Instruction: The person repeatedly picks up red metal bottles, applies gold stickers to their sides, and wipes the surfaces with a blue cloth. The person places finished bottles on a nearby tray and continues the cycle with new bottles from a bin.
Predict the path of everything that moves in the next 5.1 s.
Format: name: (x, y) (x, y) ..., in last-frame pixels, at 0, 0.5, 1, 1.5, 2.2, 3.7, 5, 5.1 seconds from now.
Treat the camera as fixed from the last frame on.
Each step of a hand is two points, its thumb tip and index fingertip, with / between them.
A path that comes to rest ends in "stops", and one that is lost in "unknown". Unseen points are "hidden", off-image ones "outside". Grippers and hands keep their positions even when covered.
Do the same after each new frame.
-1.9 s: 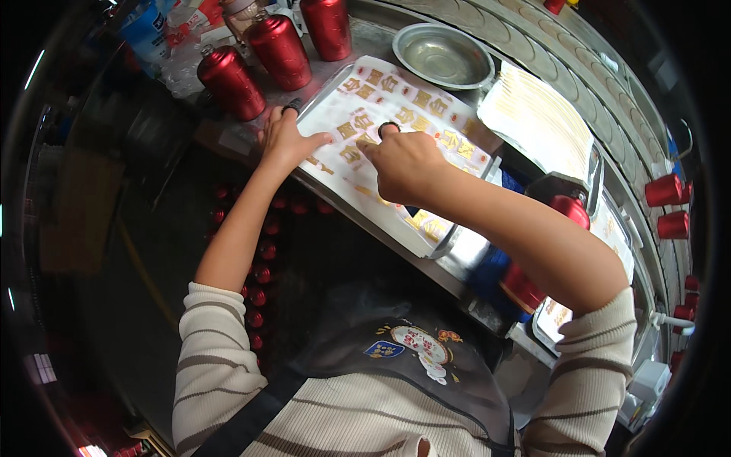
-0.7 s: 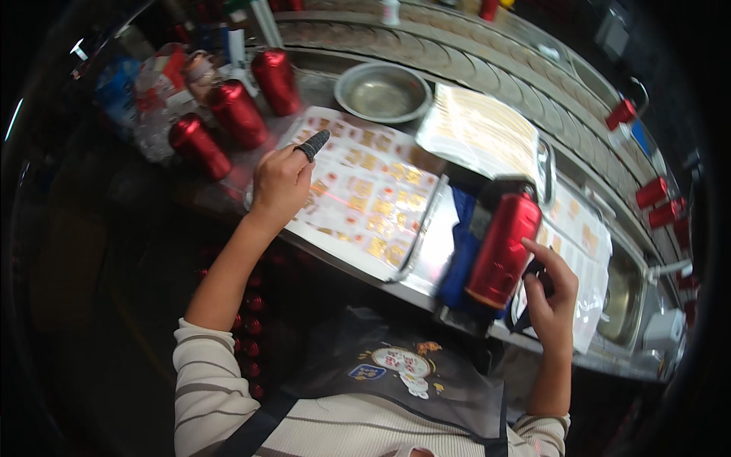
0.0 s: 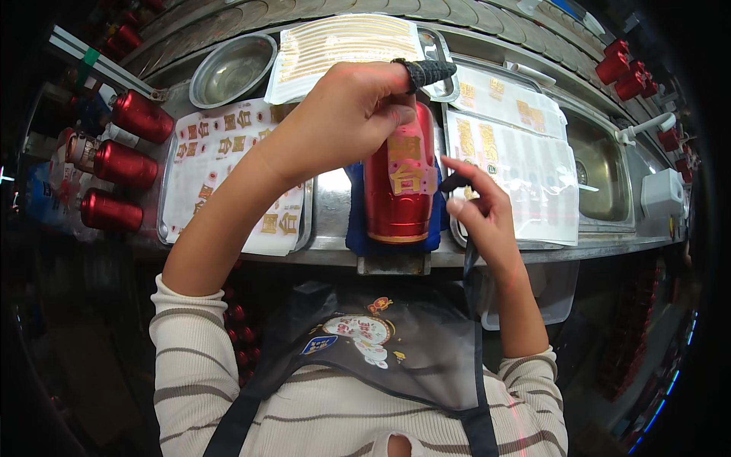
red metal bottle: (399, 174) (396, 178) (397, 176) (392, 179) (383, 169) (385, 172) (378, 174) (378, 174)
gold Chinese-character sticker: (405, 163) (401, 169) (402, 168) (397, 170) (399, 164) (392, 181) stops
flat dark blue wiping pad: (469, 254) (433, 234) (432, 232) (428, 238) hidden (426, 223) (427, 195) (428, 195)
left hand: (404, 118)/(409, 107) (405, 114)/(408, 104) (410, 113)/(401, 108) (405, 115)/(396, 109) (393, 183)/(375, 161) (394, 183)/(367, 148) (380, 131)/(369, 123) (380, 129)/(369, 122)
right hand: (445, 213)/(447, 156) (411, 179)/(433, 141) (415, 176)/(432, 141) (411, 179)/(429, 143) (404, 185)/(400, 128) (406, 170)/(422, 129) (401, 125)/(403, 115) (400, 126)/(402, 116)

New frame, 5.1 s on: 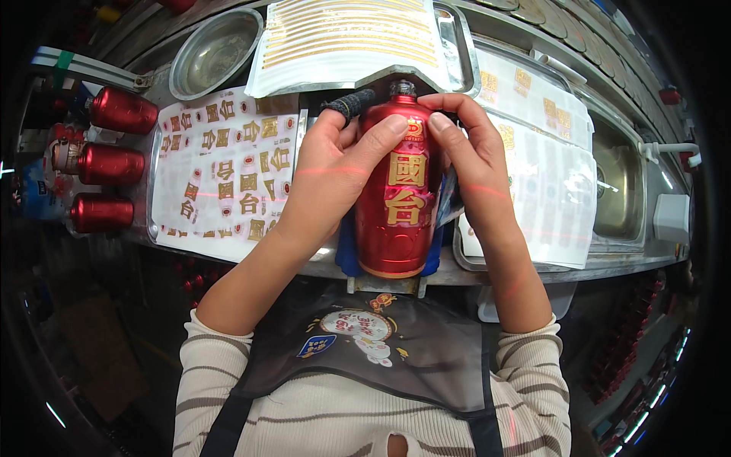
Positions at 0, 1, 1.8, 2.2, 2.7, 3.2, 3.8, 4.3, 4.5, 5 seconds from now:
gold Chinese-character sticker: (408, 183) (402, 167) (402, 170) (404, 168) (403, 164) (405, 161) (411, 166) (422, 182) (421, 178) (409, 172)
flat dark blue wiping pad: (449, 200) (442, 246) (434, 213) (435, 213) (446, 244) (447, 246) (482, 186) (454, 146) (464, 136) (425, 270)
left hand: (402, 126)/(385, 110) (400, 184)/(370, 142) (397, 143)/(372, 114) (398, 131)/(375, 115) (392, 174)/(367, 147) (396, 190)/(363, 155) (406, 209)/(374, 156) (407, 214)/(382, 153) (398, 214)/(381, 158) (398, 195)/(378, 151)
right hand: (423, 120)/(424, 105) (428, 179)/(444, 123) (418, 132)/(433, 104) (421, 134)/(435, 103) (429, 169)/(444, 119) (423, 178)/(446, 120) (488, 171)/(494, 138) (451, 119)/(462, 92) (457, 137)/(463, 117) (432, 253)/(444, 236)

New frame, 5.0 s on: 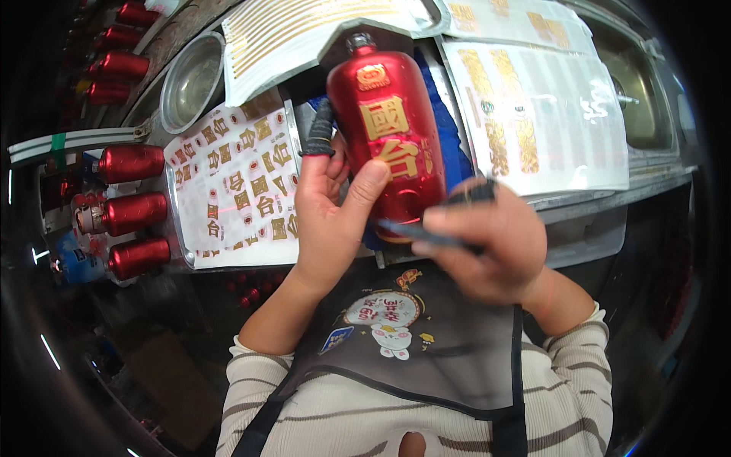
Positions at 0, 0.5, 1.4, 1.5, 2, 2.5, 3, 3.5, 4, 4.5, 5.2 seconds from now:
gold Chinese-character sticker: (389, 134) (379, 128) (385, 136) (387, 135) (381, 135) (368, 129) (387, 127) (387, 127) (379, 121) (376, 124) (362, 130)
flat dark blue wiping pad: (428, 234) (470, 138) (443, 211) (442, 212) (438, 211) (440, 218) (469, 180) (345, 114) (444, 184) (453, 157) (536, 184)
left hand: (381, 162)/(355, 123) (397, 195)/(390, 151) (358, 150)/(353, 120) (361, 148)/(352, 121) (338, 100)/(344, 92) (347, 167)/(345, 134) (363, 104)/(347, 95) (380, 223)/(381, 193) (379, 151)/(365, 138) (401, 155)/(367, 133) (359, 145)/(319, 115)
right hand: (434, 213)/(437, 192) (476, 118)/(480, 107) (407, 160)/(435, 140) (406, 161)/(435, 140) (401, 158)/(430, 138) (401, 162)/(423, 134) (438, 122)/(443, 124) (384, 138)/(358, 129) (438, 193)/(448, 168) (459, 133)/(473, 118) (516, 138)/(535, 124)

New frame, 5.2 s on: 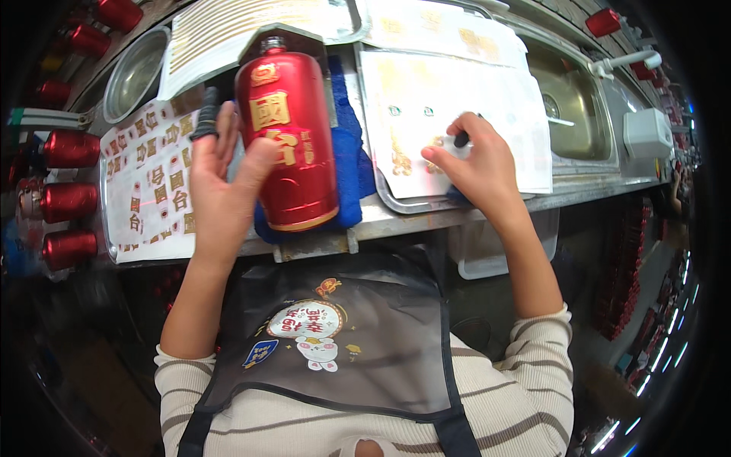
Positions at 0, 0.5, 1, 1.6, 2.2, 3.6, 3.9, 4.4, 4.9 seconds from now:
gold band sticker with green emblem: hidden (488, 114) (527, 117) (430, 210) (295, 188) stops
flat dark blue wiping pad: (459, 194) (555, 155) (561, 162) (538, 264) (381, 239) (368, 225) (390, 212) (357, 224) (361, 222)
left hand: (270, 139)/(240, 112) (168, 143)/(180, 130) (155, 132)/(176, 131) (348, 234)/(368, 173) (232, 186)/(226, 179) (250, 178)/(247, 168) (247, 169)/(242, 124) (264, 184)/(252, 125) (263, 181)/(254, 127)
right hand: (439, 149)/(461, 136) (524, 118)/(542, 104) (551, 119)/(558, 125) (503, 198)/(521, 200) (350, 178)/(360, 178) (342, 167)/(349, 167) (375, 143)/(377, 129) (307, 178)/(339, 129) (307, 167)/(336, 126)

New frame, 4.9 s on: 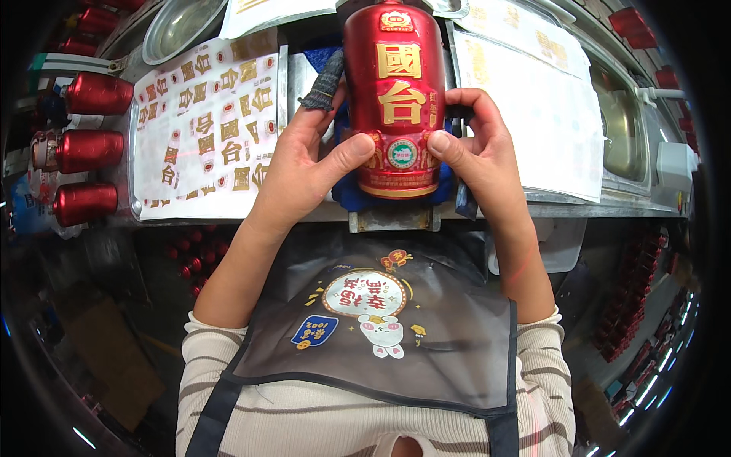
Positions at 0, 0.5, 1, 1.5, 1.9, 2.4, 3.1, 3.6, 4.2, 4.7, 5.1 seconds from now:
flat dark blue wiping pad: (465, 200) (463, 202) (459, 198) (465, 212) (453, 227) (459, 224) (458, 231) (458, 228) (441, 169) (491, 155) (486, 157)
left hand: (373, 141)/(348, 80) (373, 146)/(349, 83) (382, 144)/(356, 81) (379, 156)/(348, 87) (381, 173)/(356, 95) (378, 170)/(361, 99) (385, 169)/(362, 102) (386, 170)/(364, 103) (376, 167)/(356, 102) (389, 184)/(371, 124) (418, 204)/(417, 166)
right hand: (425, 135)/(441, 98) (425, 141)/(441, 100) (425, 135)/(442, 98) (435, 146)/(449, 106) (426, 166)/(445, 114) (436, 160)/(450, 113) (437, 166)/(448, 118) (435, 163)/(449, 118) (426, 173)/(446, 131) (483, 137)/(498, 122) (479, 151)/(501, 130)

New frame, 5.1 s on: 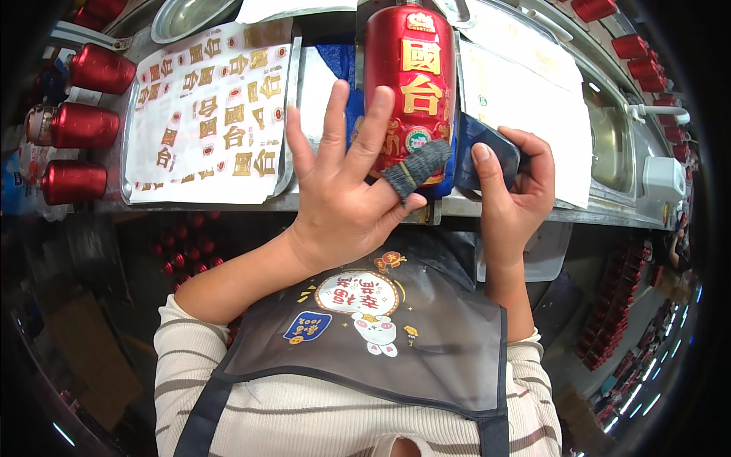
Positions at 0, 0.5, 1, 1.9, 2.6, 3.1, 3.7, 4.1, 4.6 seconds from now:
gold Chinese-character sticker: (421, 73) (421, 73) (415, 69) hidden (374, 64) (369, 61) (408, 70) (430, 76) (417, 69)
gold band sticker with green emblem: (418, 141) (418, 141) (414, 137) (428, 137) (433, 141) (428, 135) (434, 136) (425, 145) (413, 142)
flat dark blue wiping pad: (484, 154) (402, 194) (443, 230) (473, 163) (467, 181) (429, 172) (497, 122) (436, 204) (484, 174)
left hand: (418, 197)/(418, 160) (374, 200)/(351, 184) (403, 184)/(375, 84) (411, 136)/(373, 62) (378, 130)/(367, 65) (366, 126)/(370, 79) (424, 178)/(423, 81) (394, 180)/(362, 80) (419, 193)/(398, 56)
right hand: (478, 148)/(499, 130) (411, 219)/(394, 202) (448, 207)/(449, 140) (466, 156)/(487, 134) (442, 169)/(448, 144) (442, 189)/(425, 176) (483, 117)/(498, 107) (421, 205)/(441, 185) (502, 136)/(488, 130)

